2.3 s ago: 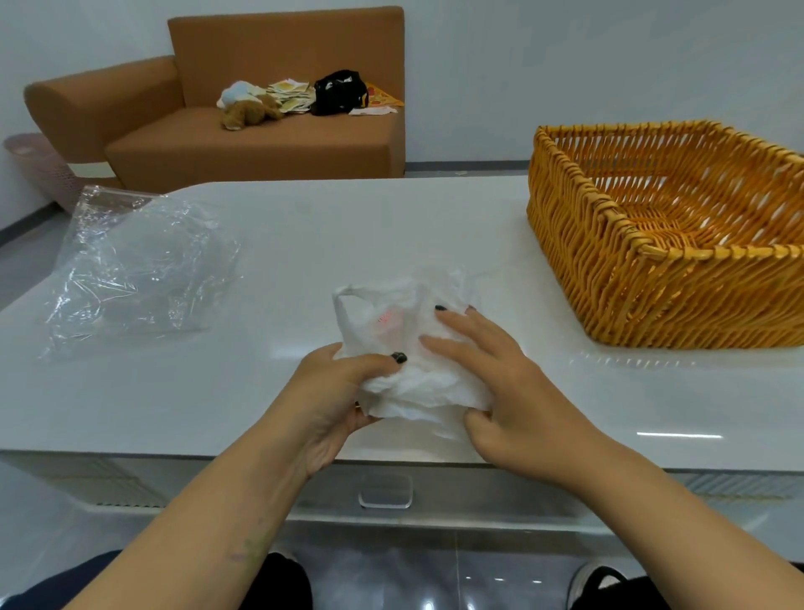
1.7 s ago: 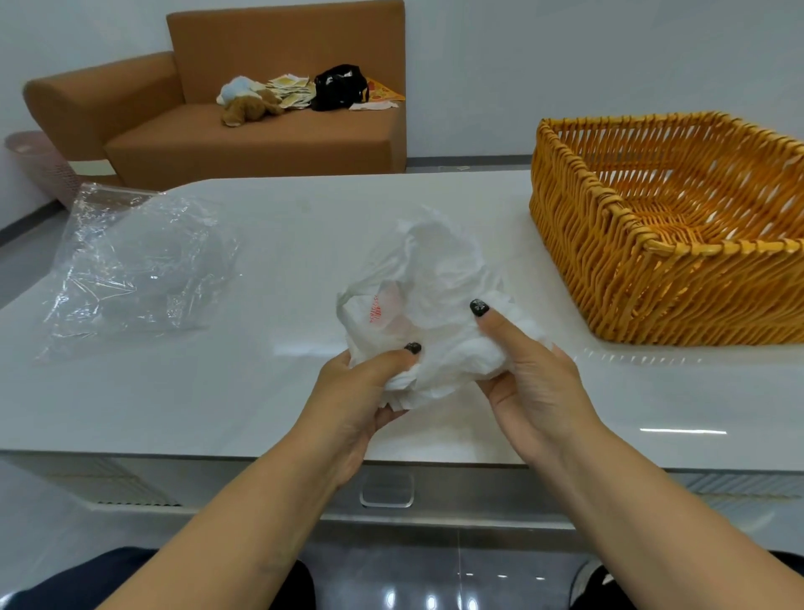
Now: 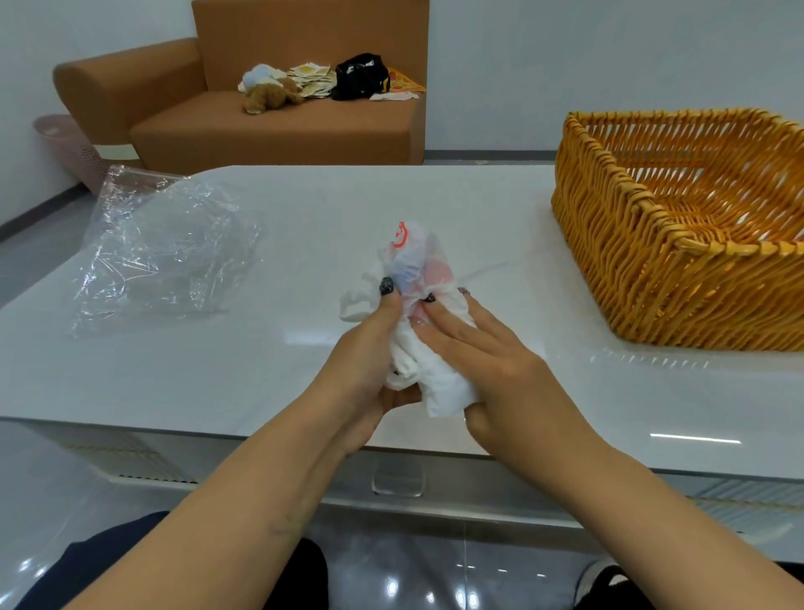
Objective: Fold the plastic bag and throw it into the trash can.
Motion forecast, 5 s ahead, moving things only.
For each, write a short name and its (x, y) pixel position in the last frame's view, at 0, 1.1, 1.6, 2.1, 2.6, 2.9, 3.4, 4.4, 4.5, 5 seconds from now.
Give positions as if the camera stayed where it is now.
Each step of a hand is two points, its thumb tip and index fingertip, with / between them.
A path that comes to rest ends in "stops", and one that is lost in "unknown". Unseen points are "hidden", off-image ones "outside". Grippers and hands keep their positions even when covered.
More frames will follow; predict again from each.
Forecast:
white plastic bag with red print: (421, 321) (488, 364) (475, 348) (459, 353) (433, 335) (440, 330) (435, 322) outside outside outside
left hand: (406, 283)/(437, 312) (514, 404)/(505, 360) (460, 373)/(451, 368) (441, 318)/(455, 332) (425, 308)/(430, 320) (419, 318)/(441, 320) (414, 296)/(418, 280) outside outside outside
right hand: (458, 381)/(413, 317) (489, 299)/(483, 312) (493, 318)/(492, 311) (459, 336)/(471, 299) (471, 302)/(481, 263) (448, 331)/(451, 318) (435, 344)/(461, 302) outside/(50, 590) outside outside

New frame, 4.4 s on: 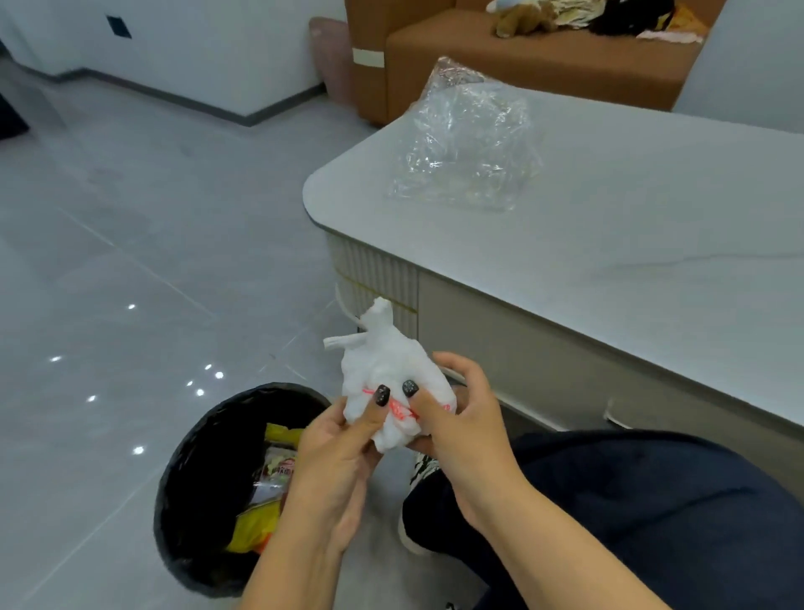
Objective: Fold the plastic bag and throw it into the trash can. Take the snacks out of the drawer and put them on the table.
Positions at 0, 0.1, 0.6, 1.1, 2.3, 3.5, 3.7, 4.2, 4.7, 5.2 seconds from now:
white plastic bag with red print: (392, 375) (371, 400) (263, 430) (299, 450) hidden hidden hidden hidden hidden hidden
white drawer with handle: (628, 409) (628, 409) (628, 409) (628, 409) (628, 409) (632, 426) (648, 440) (654, 451) (646, 516) (634, 556)
left hand: (382, 395)/(392, 384) (366, 419)/(373, 406) (261, 446)/(239, 439) (280, 474)/(279, 463) (497, 297)/(528, 289) (614, 461)/(629, 436) (649, 464)/(657, 449) (668, 422)/(657, 413) (657, 504)/(639, 491) (677, 466)/(680, 449)
right hand: (409, 392)/(424, 359) (386, 414)/(393, 389) (325, 491)/(324, 428) (330, 505)/(333, 442) (605, 335)/(585, 276) (793, 495)/(792, 415) (795, 516)/(770, 450) (800, 510)/outside outside outside

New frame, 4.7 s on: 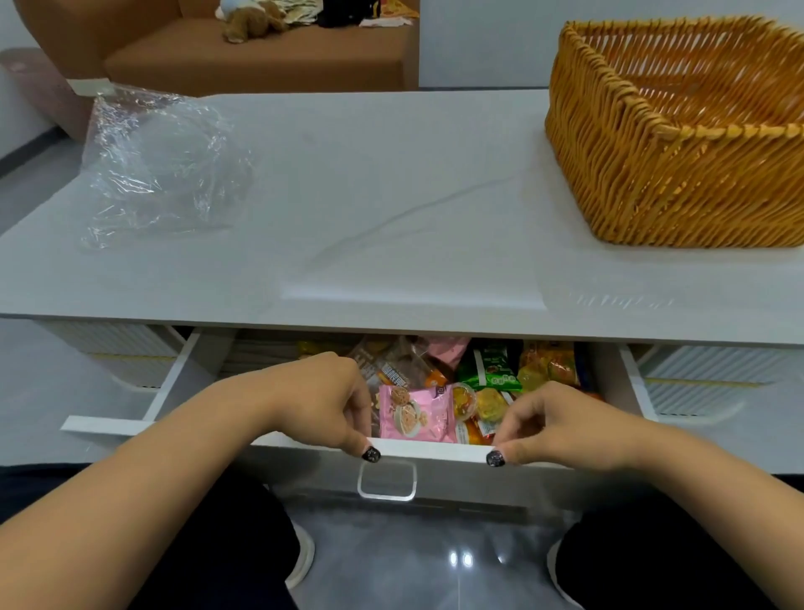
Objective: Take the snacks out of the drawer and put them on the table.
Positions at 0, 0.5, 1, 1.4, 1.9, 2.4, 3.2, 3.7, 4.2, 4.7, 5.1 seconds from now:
white drawer with handle: (392, 459) (388, 500) (386, 485) stops
pink snack packet with small wrapped snack: (415, 415) (415, 415) (415, 415) (418, 444) (376, 322) (417, 215) (431, 192) stops
yellow jelly cups: (477, 404) (477, 404) (477, 404) (474, 433) (443, 439) (506, 237) (490, 190) (490, 202) stops
clear packet of hawthorn slices: hidden hidden hidden hidden (367, 424) (367, 424) (367, 424) (367, 424) (361, 435) (377, 380) (372, 369)
red and yellow snack packets: hidden hidden hidden hidden hidden (485, 447) (485, 447) (485, 447) (467, 459) (463, 457) (476, 431)
left hand: (376, 450)/(367, 445) (396, 406)/(405, 388) (418, 438)/(402, 372) (421, 431)/(429, 412) (378, 299)/(366, 292) (398, 203)/(371, 202) (394, 187)/(384, 185) (373, 358)/(395, 342) (371, 437)/(374, 381) (400, 356)/(370, 348) (389, 349)/(357, 344)
right hand: (488, 459)/(495, 457) (485, 500)/(484, 495) (497, 426)/(478, 416) (463, 435)/(448, 383) (447, 448)/(436, 400) (498, 243)/(505, 209) (483, 190)/(514, 169) (493, 403)/(471, 379) (481, 458)/(441, 406) (469, 452)/(452, 427) (474, 412)/(469, 413)

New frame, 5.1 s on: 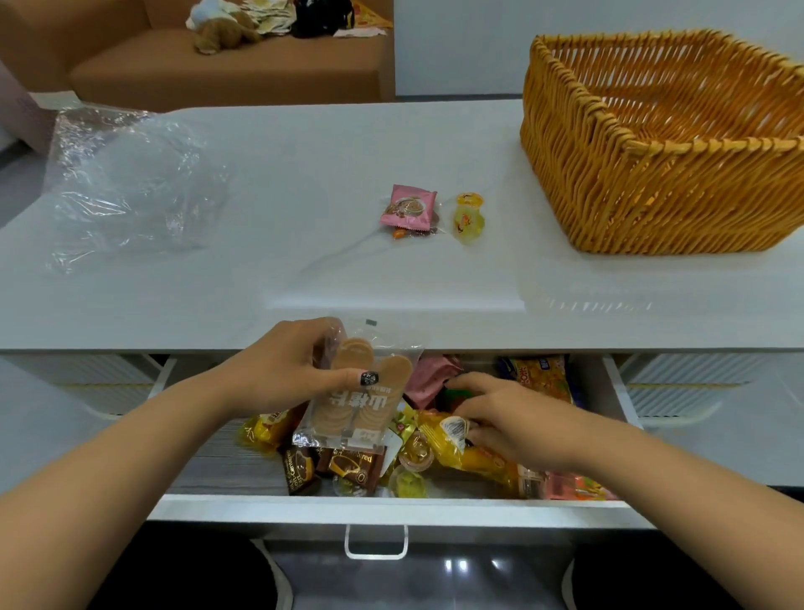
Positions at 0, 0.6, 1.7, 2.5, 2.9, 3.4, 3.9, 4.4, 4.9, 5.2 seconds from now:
clear packet of hawthorn slices: (357, 395) (373, 277) (411, 209) stops
red and yellow snack packets: (465, 449) (512, 266) (494, 215) stops
brown chocolate packets: (352, 465) (352, 465) (352, 465) (352, 465) (354, 474) (336, 449) (313, 459) (360, 418) (384, 319) (379, 311)
orange snack packet with pink jelly cup: (533, 483) (533, 483) (533, 483) (533, 483) (518, 466) (514, 463) (504, 464) (506, 468) (497, 425) (495, 267)
left hand: (373, 374)/(340, 367) (361, 259)/(349, 289) (415, 264)/(409, 235) (353, 421)/(372, 400) (363, 460)/(378, 439) (338, 434)/(343, 430) (320, 447)/(318, 438) (370, 401)/(367, 397) (375, 308)/(373, 307) (369, 300)/(367, 299)
right hand: (462, 429)/(457, 430) (534, 248)/(521, 262) (495, 267)/(503, 261) (518, 486)/(507, 408) (536, 479)/(504, 406) (535, 475)/(503, 416) (523, 487)/(506, 423) (511, 449)/(505, 436) (511, 392)/(510, 391) (522, 271)/(524, 271)

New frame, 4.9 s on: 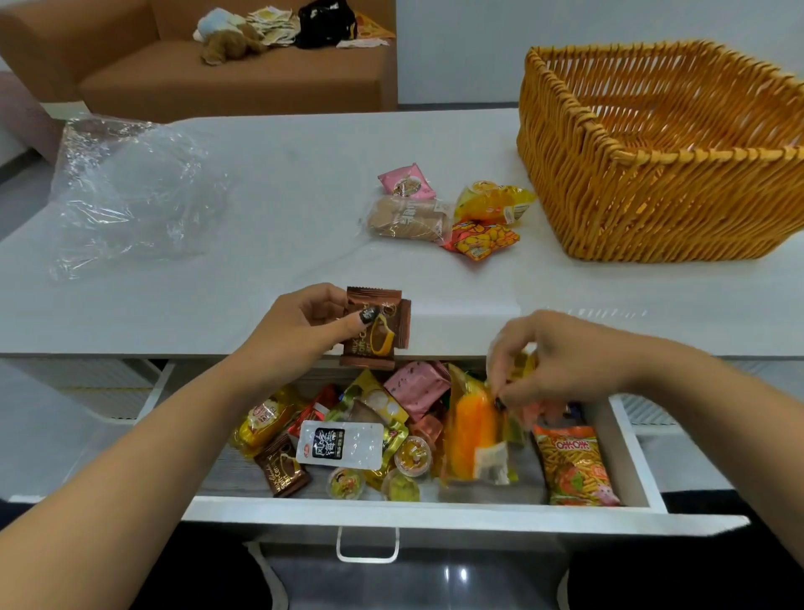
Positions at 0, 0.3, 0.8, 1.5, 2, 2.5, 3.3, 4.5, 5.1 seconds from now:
brown chocolate packets: (374, 326) (370, 318) (378, 274) (371, 254) (368, 246) (491, 170) (476, 200) stops
orange snack packet with pink jelly cup: (480, 431) (481, 278) (463, 207) (412, 200) stops
white seaweed snack packet: (340, 444) (340, 444) (340, 444) (340, 444) (340, 444) (340, 444) (340, 444) (336, 446) (349, 463)
left hand: (366, 315)/(364, 314) (361, 307)/(360, 306) (368, 263)/(366, 264) (360, 244)/(351, 246) (353, 245)/(339, 234) (481, 152)/(470, 144) (385, 296)/(409, 281) (325, 452)/(333, 404) (340, 467)/(360, 457)
right hand: (499, 398)/(497, 398) (512, 279)/(514, 278) (491, 205)/(497, 202) (453, 185)/(444, 156) (503, 303)/(508, 278) (504, 295)/(508, 273) (507, 293)/(512, 287) (408, 473)/(382, 443) (410, 458)/(391, 462)

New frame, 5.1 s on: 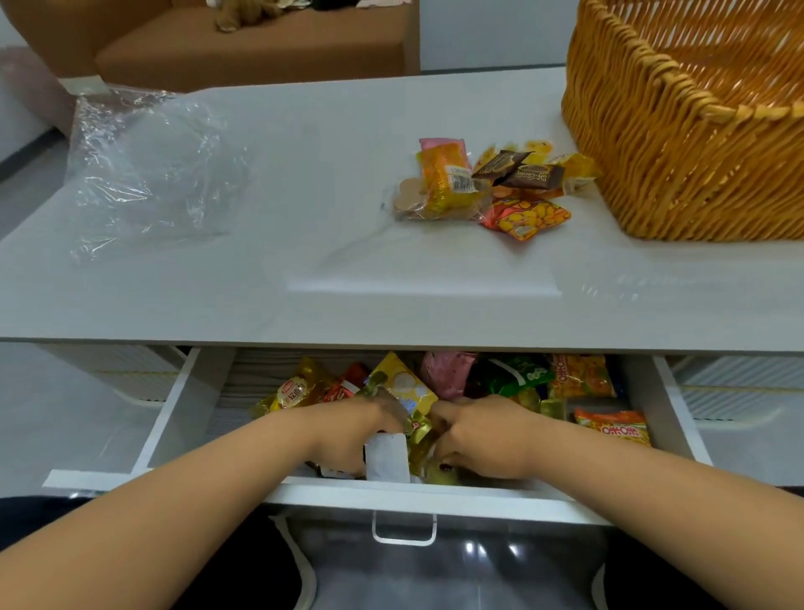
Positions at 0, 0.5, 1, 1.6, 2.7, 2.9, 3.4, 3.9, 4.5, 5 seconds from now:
yellow and pink jelly cups: (441, 463) (442, 469) (518, 465) (581, 232) (627, 203) stops
white seaweed snack packet: (383, 458) (395, 461) (408, 470) (408, 459) (550, 180) (526, 181) stops
green jelly cup: hidden hidden (498, 480) (498, 480) (498, 480) (498, 480) (498, 480) (498, 480) (498, 480) (500, 501)
left hand: (372, 461)/(392, 450) (389, 470)/(389, 451) (399, 464)/(405, 449) (394, 463)/(408, 455) (517, 191)/(541, 159) (537, 215)/(536, 147) (501, 254)/(475, 193) (530, 323)/(524, 262) (523, 453)/(527, 430) (512, 508)/(510, 479)
right hand: (447, 453)/(425, 456) (459, 458)/(418, 452) (497, 441)/(481, 451) (574, 255)/(583, 212) (551, 261)/(560, 260) (553, 250)/(547, 239) (564, 258)/(562, 248) (638, 466)/(633, 452) (597, 508)/(559, 431) (562, 461)/(511, 411)

